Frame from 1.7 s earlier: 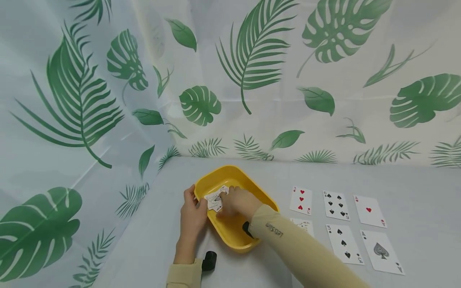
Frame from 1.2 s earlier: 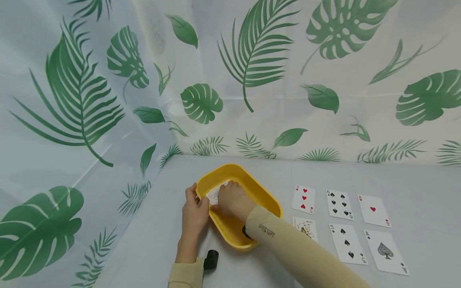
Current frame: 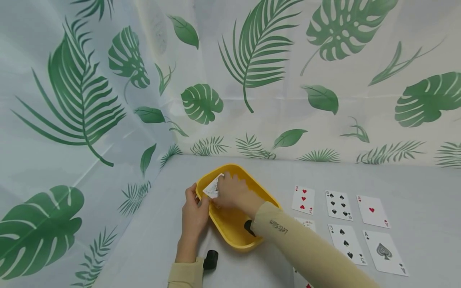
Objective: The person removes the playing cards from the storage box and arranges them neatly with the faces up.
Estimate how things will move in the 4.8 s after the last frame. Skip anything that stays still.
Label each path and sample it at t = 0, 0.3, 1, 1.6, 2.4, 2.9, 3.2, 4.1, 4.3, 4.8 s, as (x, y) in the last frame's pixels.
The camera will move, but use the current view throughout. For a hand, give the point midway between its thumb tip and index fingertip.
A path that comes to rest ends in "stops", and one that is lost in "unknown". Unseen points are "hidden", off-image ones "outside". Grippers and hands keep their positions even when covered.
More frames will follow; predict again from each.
black-and-white joker card: (215, 186) (219, 177) (237, 171) (283, 192) (350, 275) outside outside outside stops
right hand: (225, 189) (228, 180) (245, 176) (290, 196) (354, 281) outside outside (320, 221) (298, 205) (249, 188)

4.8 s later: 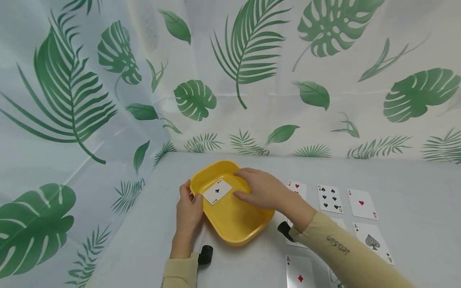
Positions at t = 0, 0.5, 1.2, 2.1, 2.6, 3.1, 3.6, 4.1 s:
ace of clubs card: (218, 191) (216, 191) (212, 191) (211, 192) (212, 191) (216, 180) (237, 170) (270, 183)
right hand: (242, 184) (228, 194) (223, 194) (222, 192) (223, 192) (224, 184) (243, 171) (277, 185)

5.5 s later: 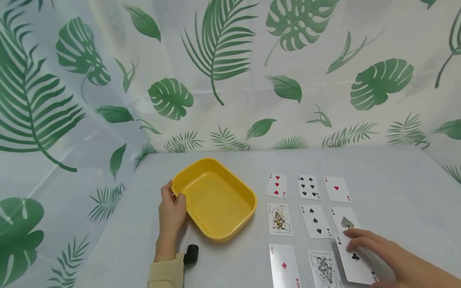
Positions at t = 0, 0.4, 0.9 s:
ace of clubs card: (355, 258) (362, 273) (362, 274)
right hand: (359, 268) (363, 281) (361, 284)

